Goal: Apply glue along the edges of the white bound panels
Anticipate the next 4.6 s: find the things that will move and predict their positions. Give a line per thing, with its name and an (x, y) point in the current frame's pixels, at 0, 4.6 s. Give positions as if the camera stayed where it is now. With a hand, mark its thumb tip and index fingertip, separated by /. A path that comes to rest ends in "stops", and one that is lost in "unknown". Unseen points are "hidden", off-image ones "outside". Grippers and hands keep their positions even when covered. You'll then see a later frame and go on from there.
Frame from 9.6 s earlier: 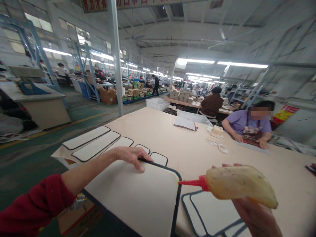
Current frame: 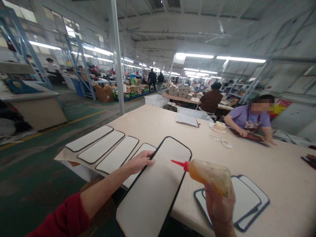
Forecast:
glue bottle with red nozzle: (208, 174) outside
white panel with dark binding: (154, 188) (192, 191)
left hand: (155, 166)/(161, 161) (181, 202)/(179, 197)
right hand: (205, 181)/(215, 174) outside

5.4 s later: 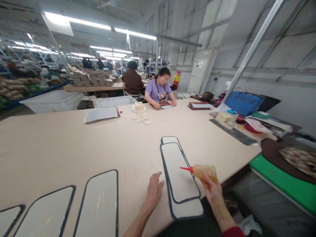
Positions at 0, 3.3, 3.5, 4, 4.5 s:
glue bottle with red nozzle: (204, 173) (214, 157) (219, 138) (202, 169) (206, 211)
right hand: (203, 171)/(206, 170) (230, 162)/(207, 140) (235, 145)/(205, 126) (229, 183)/(175, 144) (231, 203)/(167, 175)

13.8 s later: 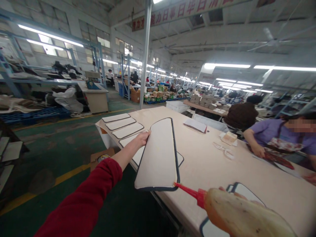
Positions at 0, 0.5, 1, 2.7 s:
glue bottle with red nozzle: (239, 216) (234, 214) (230, 211) (223, 194)
white panel with dark binding: (159, 157) (163, 154) (166, 145) (149, 168)
left hand: (152, 131)/(155, 131) (152, 131)/(153, 130) (147, 128)/(149, 126) (159, 152)/(161, 152)

